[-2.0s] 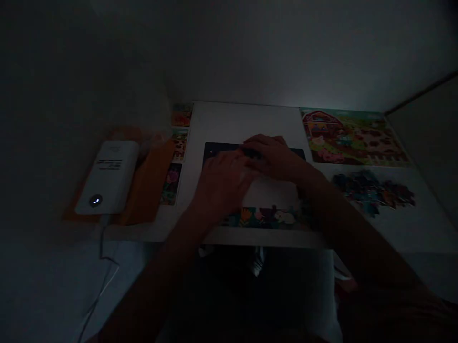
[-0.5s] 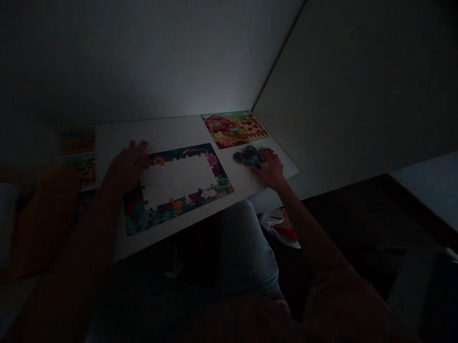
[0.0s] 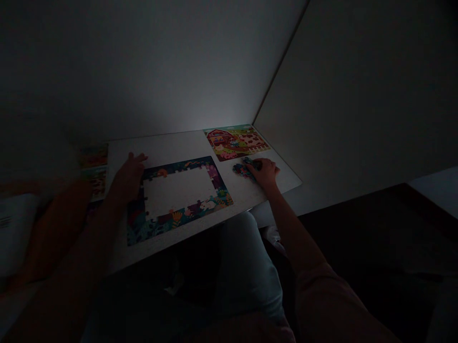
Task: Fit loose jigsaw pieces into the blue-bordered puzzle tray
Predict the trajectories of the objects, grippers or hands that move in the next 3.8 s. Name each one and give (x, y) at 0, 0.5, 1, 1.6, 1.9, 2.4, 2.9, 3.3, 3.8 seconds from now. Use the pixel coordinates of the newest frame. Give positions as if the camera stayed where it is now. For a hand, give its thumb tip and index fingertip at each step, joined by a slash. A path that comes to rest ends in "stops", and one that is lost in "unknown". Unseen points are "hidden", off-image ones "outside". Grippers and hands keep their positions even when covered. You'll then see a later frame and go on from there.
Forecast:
teal jigsaw piece with rabbit ears: hidden (252, 161) (171, 164) (199, 190) (198, 191) (194, 174) (185, 175) (187, 177) (190, 191)
left hand: (143, 164)/(150, 159) (146, 152)/(148, 149) (166, 164)/(169, 158) (161, 163)/(164, 161) (160, 164)/(161, 163) (171, 169)/(172, 169) (180, 177)/(180, 175) (179, 174)/(177, 176) (181, 183)/(179, 182)
right hand: (247, 164)/(254, 162) (248, 162)/(255, 156) (172, 170)/(168, 153) (181, 168)/(179, 164) (197, 191)/(195, 183) (190, 181)/(191, 177) (189, 184)/(186, 174) (188, 174)/(189, 170) (188, 185)/(186, 183)

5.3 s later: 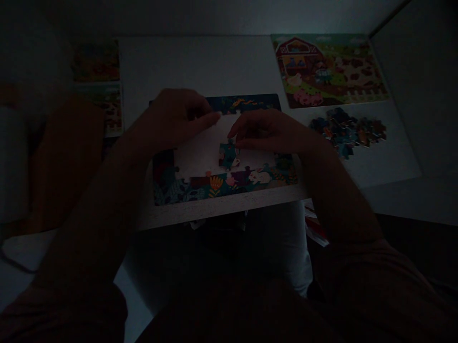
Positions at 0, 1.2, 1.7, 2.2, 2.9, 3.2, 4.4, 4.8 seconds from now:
dark blue and teal jigsaw piece: hidden hidden hidden (347, 137) (283, 142) (258, 95) (254, 126) (250, 131)
left hand: (214, 119)/(206, 123) (183, 91)/(176, 92) (166, 81)/(160, 82) (168, 74)/(162, 82) (168, 80)/(166, 83) (168, 79)/(169, 84) (170, 83)/(165, 89) (171, 83)/(166, 89)
right hand: (235, 149)/(229, 140) (228, 173)/(220, 143) (408, 88)/(406, 92) (324, 139)/(349, 135) (285, 153)/(296, 132) (259, 112)/(264, 85) (259, 139)/(263, 120) (258, 138)/(253, 123)

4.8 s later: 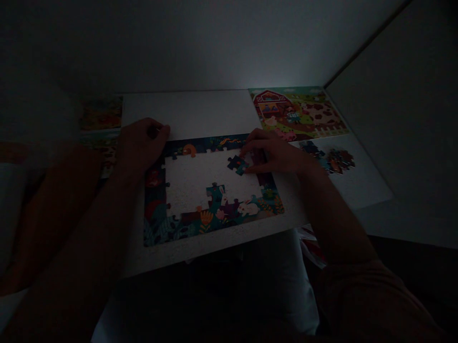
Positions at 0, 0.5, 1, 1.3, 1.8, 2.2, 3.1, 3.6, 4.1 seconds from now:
dark blue and teal jigsaw piece: (238, 164) (235, 161) (228, 156) (227, 158) (227, 157) (227, 153) (227, 153) hidden hidden
navy and purple jigsaw piece: hidden hidden hidden hidden hidden hidden (309, 148) (225, 153) (213, 158)
right hand: (244, 173)/(240, 158) (239, 172)/(235, 155) (227, 168)/(230, 151) (228, 167)/(224, 149) (229, 165)/(224, 151) (338, 124)/(334, 119) (305, 147)/(316, 143) (240, 141)/(238, 132) (220, 159)/(218, 149)

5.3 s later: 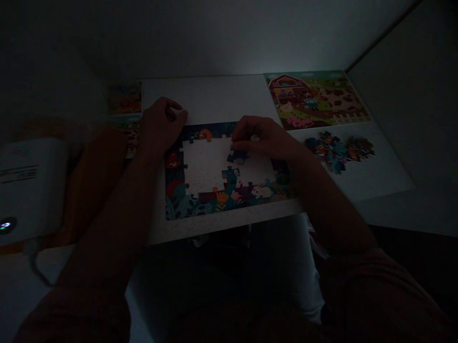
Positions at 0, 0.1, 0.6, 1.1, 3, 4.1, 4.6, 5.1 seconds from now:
navy and purple jigsaw piece: (238, 155) (237, 158) (231, 158) stops
light teal jigsaw piece: hidden hidden hidden hidden (333, 150) (259, 142) (257, 174) (252, 172)
right hand: (231, 150)/(234, 141) (229, 153)/(232, 146) (230, 154)/(227, 146) (226, 154)/(224, 147) (329, 151)/(338, 144) (258, 159)/(261, 135) (252, 185)/(254, 166) (254, 189)/(242, 177)

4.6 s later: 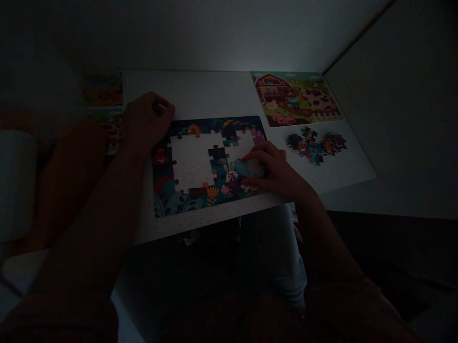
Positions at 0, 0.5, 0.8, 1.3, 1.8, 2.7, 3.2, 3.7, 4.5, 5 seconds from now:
teal patterned jigsaw piece: hidden hidden hidden hidden hidden hidden (316, 151) (310, 150) (224, 156) (225, 156)
right hand: (241, 180)/(242, 161) (243, 183)/(231, 172) (240, 191)/(229, 174) (241, 195)/(231, 175) (241, 192)/(230, 178) (284, 169)/(285, 150) (311, 161)/(322, 153) (305, 161)/(316, 151) (225, 167)/(223, 148) (225, 170)/(225, 148)

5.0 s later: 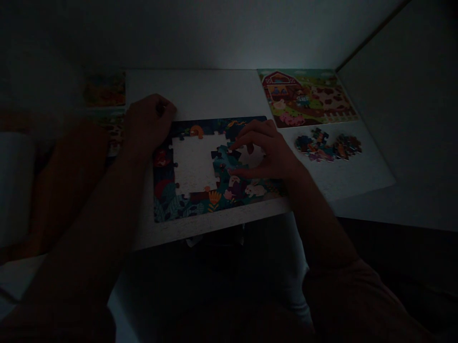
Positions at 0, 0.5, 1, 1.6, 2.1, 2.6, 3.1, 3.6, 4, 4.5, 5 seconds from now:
teal patterned jigsaw piece: (229, 159) (227, 160) (226, 166) (228, 163) (246, 153) (239, 155) (238, 155) (237, 158) (237, 157) stops
right hand: (229, 174)/(229, 150) (228, 176)/(228, 154) (231, 179)/(224, 158) (232, 174)/(228, 155) (251, 162)/(248, 145) (246, 165)/(240, 150) (246, 166)/(240, 150) (237, 180)/(233, 152) (242, 170)/(235, 153) (239, 170)/(238, 148) (239, 164)/(232, 149)

